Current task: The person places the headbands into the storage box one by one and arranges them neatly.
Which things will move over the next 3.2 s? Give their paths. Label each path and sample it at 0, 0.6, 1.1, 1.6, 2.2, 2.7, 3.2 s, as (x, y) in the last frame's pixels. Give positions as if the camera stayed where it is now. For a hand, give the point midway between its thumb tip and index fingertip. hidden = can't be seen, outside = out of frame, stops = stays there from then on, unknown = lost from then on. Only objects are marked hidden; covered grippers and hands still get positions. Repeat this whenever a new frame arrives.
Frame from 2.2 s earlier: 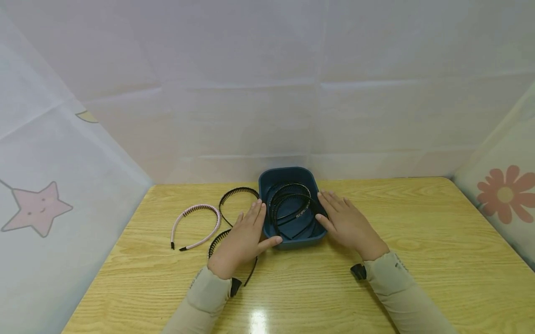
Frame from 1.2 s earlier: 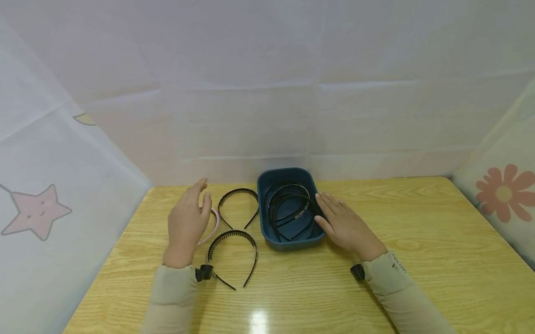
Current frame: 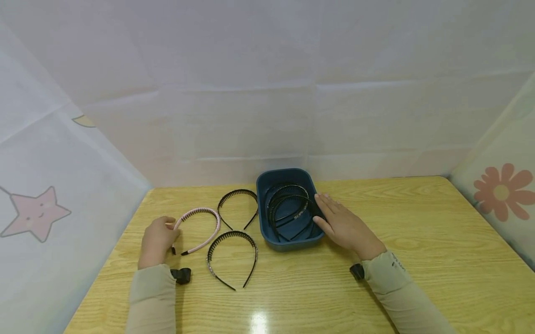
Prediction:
pink toothed headband: (196, 230) (194, 229) (193, 226) (201, 219) (217, 206) (235, 199) (254, 195)
left hand: (169, 225) (167, 228) (166, 232) (172, 222) (187, 206) (204, 199) (225, 199)

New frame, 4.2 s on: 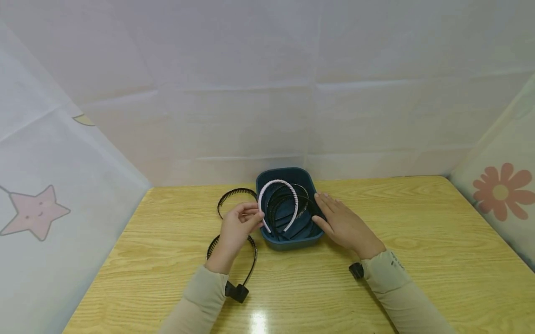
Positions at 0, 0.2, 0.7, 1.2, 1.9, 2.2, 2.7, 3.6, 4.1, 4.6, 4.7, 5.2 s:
pink toothed headband: (278, 204) (280, 206) (287, 212) (287, 217) stops
black headband with pink beads: (237, 204) (237, 204) (237, 204) (237, 204) (237, 204) (237, 204) (237, 208) (226, 211) (217, 214) (214, 213) (215, 213) (216, 207)
left hand: (256, 210) (258, 212) (262, 215) (259, 213) (227, 202) (218, 205) (219, 214) (202, 221) (193, 226) (186, 219) (186, 218) (191, 215)

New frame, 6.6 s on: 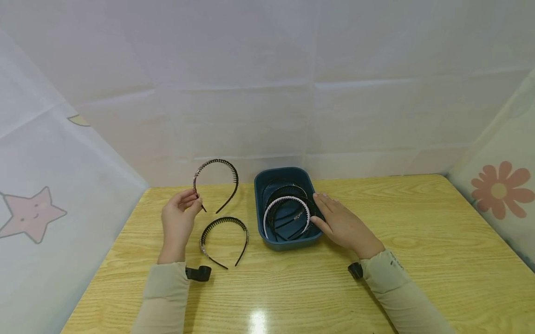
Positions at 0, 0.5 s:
black headband with pink beads: (216, 184) (233, 179)
left hand: (192, 194) (209, 192)

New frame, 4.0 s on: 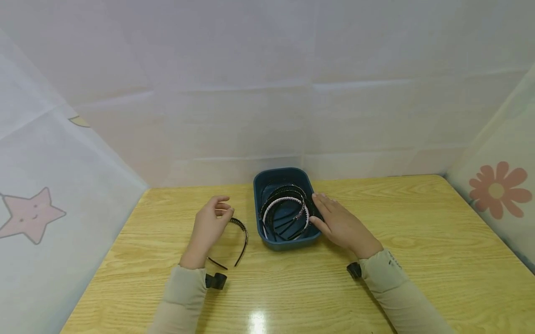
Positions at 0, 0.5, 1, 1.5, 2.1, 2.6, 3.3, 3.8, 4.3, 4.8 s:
black headband with side ornament: (227, 241) (227, 241) (227, 241) (224, 242) (224, 241) (225, 239) (230, 233) (229, 227) (229, 218) (242, 209)
left hand: (225, 202) (206, 208) (200, 221) (199, 231) (198, 240) (198, 231) (206, 218) (205, 211) (202, 203) (213, 199)

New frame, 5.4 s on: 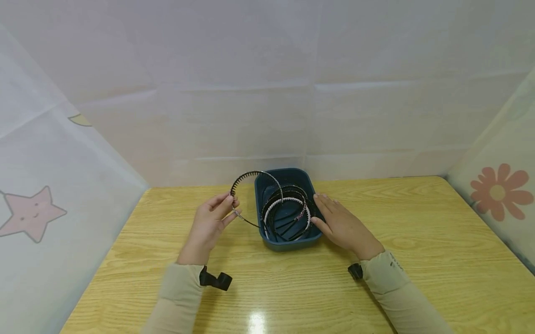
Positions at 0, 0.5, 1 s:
black headband with side ornament: (257, 199) (263, 195) (275, 189)
left hand: (226, 196) (233, 196) (246, 188)

